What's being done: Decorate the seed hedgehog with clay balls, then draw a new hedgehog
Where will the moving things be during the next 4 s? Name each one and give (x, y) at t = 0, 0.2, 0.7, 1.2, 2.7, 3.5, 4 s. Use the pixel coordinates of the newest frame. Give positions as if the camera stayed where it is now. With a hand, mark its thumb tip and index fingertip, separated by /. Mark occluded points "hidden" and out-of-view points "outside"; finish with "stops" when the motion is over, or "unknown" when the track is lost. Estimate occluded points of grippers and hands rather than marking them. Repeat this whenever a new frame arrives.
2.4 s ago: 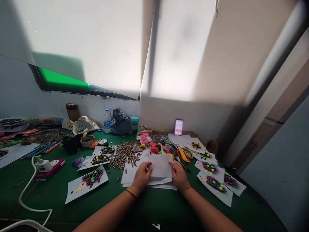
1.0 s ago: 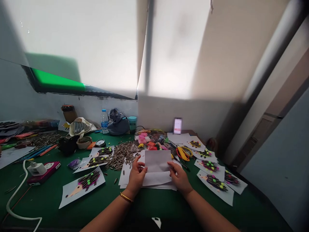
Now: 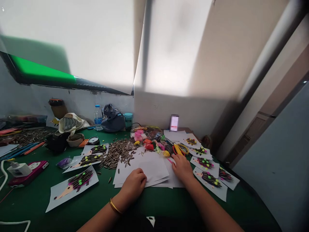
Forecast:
black marker pen: hidden hidden hidden (183, 158) (157, 173) stops
left hand: (145, 179)/(147, 182) (146, 178)/(147, 181) (148, 179)/(148, 167) (145, 174)/(145, 170) stops
right hand: (173, 163)/(171, 156) (176, 160)/(174, 157) (183, 165)/(178, 157) (180, 158)/(178, 157) (151, 173)/(150, 176) (151, 174)/(149, 176) (151, 173)/(149, 173)

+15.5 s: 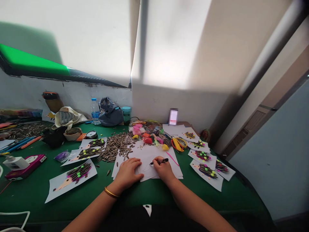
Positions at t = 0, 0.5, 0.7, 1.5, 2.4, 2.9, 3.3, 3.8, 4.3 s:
black marker pen: (159, 162) (160, 162) (160, 162) (160, 163) (157, 161) (158, 160) (163, 157) (170, 158) (166, 162)
right hand: (155, 161)/(153, 163) (156, 162)/(153, 164) (156, 162)/(154, 165) (156, 163)/(154, 166) (153, 161)/(150, 163) (153, 160)/(151, 161) (159, 156)/(157, 157) (167, 157)/(165, 160) (160, 161)/(158, 164)

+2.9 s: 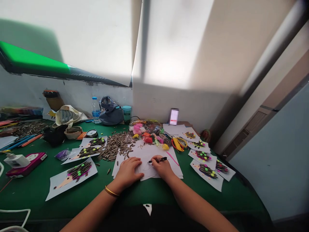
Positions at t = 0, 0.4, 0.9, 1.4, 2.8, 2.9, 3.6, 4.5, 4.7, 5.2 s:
black marker pen: (158, 160) (163, 156) (170, 158) (166, 162) (162, 164) (162, 164) (165, 163) (172, 159) stops
right hand: (153, 159)/(151, 161) (159, 155)/(157, 157) (167, 157)/(165, 159) (160, 161)/(159, 164) (156, 163)/(155, 165) (156, 163)/(155, 165) (160, 162)/(159, 165) (168, 157)/(166, 160) stops

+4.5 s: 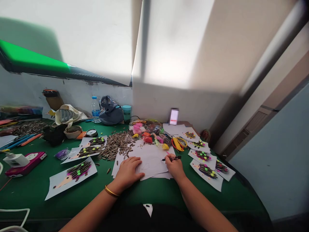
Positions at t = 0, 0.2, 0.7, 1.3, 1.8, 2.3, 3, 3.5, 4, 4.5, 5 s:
black marker pen: (171, 159) (171, 159) (171, 159) (170, 160) (171, 160) (172, 160) (172, 160) (170, 160) (171, 160) (173, 160) (165, 166)
right hand: (167, 157)/(165, 160) (167, 158)/(165, 160) (167, 158)/(166, 161) (166, 159)/(164, 162) (167, 159)/(165, 161) (168, 158)/(166, 161) (166, 158)/(164, 159) (166, 160)/(164, 161) (167, 159)/(165, 162) (168, 158)/(165, 161) (160, 164)/(157, 166)

